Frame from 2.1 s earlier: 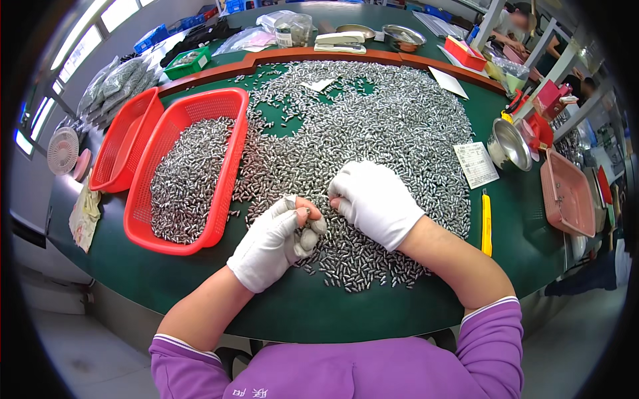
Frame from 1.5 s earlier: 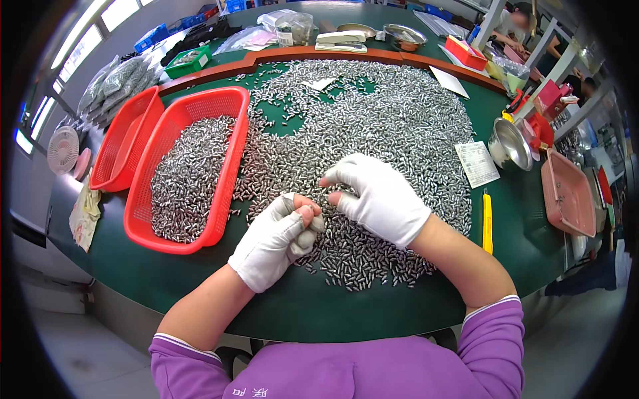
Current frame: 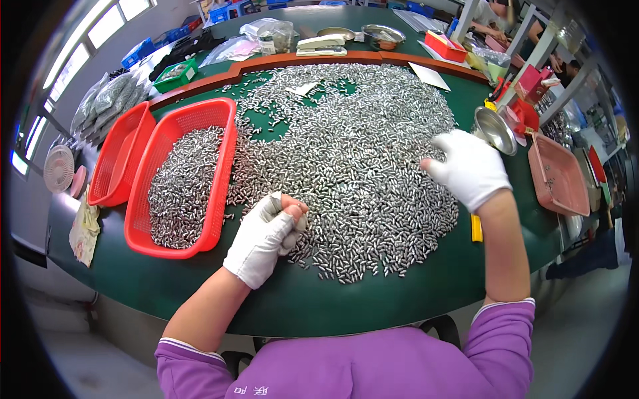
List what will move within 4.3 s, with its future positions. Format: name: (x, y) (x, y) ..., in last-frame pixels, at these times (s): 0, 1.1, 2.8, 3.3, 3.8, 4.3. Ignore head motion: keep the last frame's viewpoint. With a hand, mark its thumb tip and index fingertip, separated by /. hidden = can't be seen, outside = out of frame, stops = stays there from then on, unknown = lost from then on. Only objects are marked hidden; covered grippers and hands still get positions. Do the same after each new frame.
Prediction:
yellow utility knife: (476, 225) (310, 294) (499, 201) (488, 214) stops
left hand: (297, 205)/(299, 210) (275, 297)/(273, 291) (251, 237)/(249, 242) (266, 188)/(267, 180) (288, 212)/(296, 207) (299, 219)/(302, 218)
right hand: (422, 163)/(438, 153) (340, 317)/(314, 286) (489, 209)/(495, 180) (324, 204)/(320, 192) (320, 197)/(317, 190) (303, 220)/(270, 200)

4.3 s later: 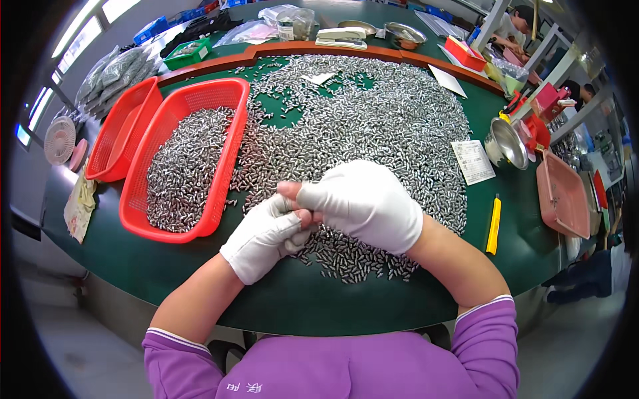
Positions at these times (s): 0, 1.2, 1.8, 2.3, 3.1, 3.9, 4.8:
right hand: (310, 214)/(278, 189) (326, 192)/(321, 180) (322, 194)/(325, 186) (316, 204)/(302, 188) (340, 192)/(344, 188) (336, 201)/(333, 181) (318, 207)/(306, 193)

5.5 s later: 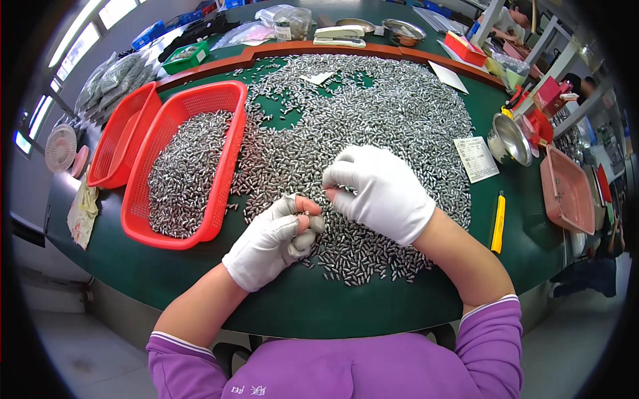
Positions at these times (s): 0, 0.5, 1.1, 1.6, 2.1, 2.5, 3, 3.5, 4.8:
right hand: (333, 194)/(336, 187) (341, 198)/(336, 190) (359, 196)/(361, 192) (324, 209)/(324, 199) (320, 216)/(313, 206) (347, 199)/(349, 192) (351, 203)/(354, 198) (341, 202)/(340, 201) (312, 228)/(312, 213)

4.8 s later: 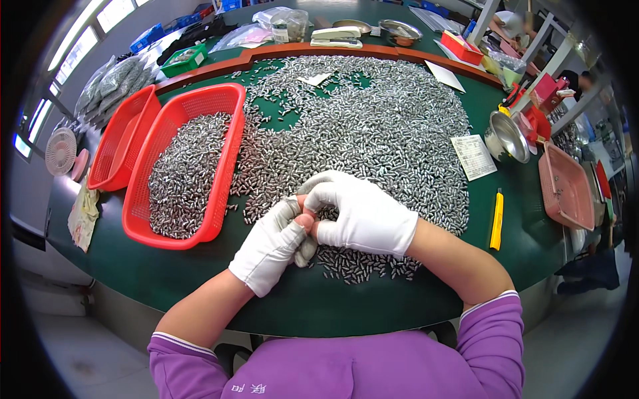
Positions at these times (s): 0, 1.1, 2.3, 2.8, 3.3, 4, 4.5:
left hand: (309, 209)/(317, 209) (301, 204)/(310, 208) (307, 216)/(312, 210) (301, 206)/(308, 209) (304, 216)/(313, 207) (297, 202)/(310, 209) (301, 207)/(309, 204)
right hand: (311, 227)/(311, 213) (341, 192)/(347, 186) (319, 217)/(315, 204) (333, 202)/(334, 194) (322, 208)/(321, 196) (332, 197)/(334, 194) (323, 196)/(321, 190)

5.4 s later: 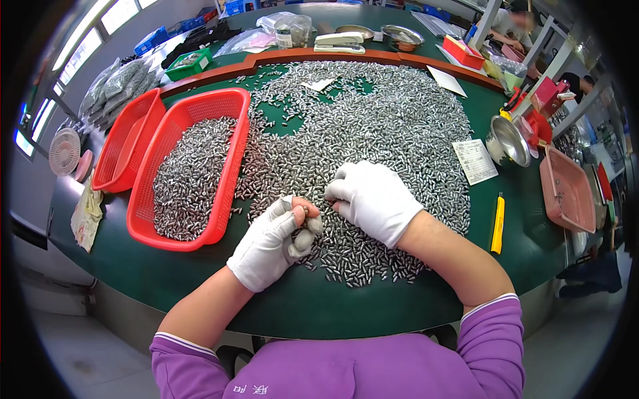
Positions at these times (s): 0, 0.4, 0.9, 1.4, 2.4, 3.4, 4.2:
left hand: (299, 207)/(311, 211) (300, 208)/(309, 212) (299, 207)/(308, 210) (295, 206)/(300, 205) (296, 212)/(302, 204) (302, 212)/(310, 210) (301, 207)/(310, 210)
right hand: (336, 203)/(339, 199) (339, 207)/(340, 200) (335, 210)/(337, 205) (332, 208)/(332, 199) (325, 204)/(324, 197) (330, 195)/(332, 190) (331, 206)/(331, 199)

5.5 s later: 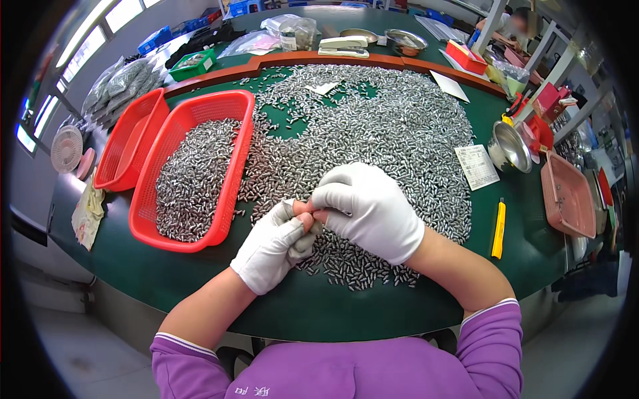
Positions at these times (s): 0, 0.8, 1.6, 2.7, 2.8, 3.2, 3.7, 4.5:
left hand: (307, 214)/(308, 216) (305, 214)/(312, 210) (307, 221)/(314, 212) (308, 217)/(312, 213) (307, 215)/(311, 213) (303, 207)/(312, 212) (304, 210)/(310, 214) (282, 191)/(301, 200)
right hand: (320, 217)/(317, 204) (358, 173)/(368, 154) (324, 206)/(322, 200) (316, 213)/(314, 209) (317, 208)/(314, 202) (331, 212)/(331, 206) (323, 208)/(321, 198) (486, 129)/(485, 123)

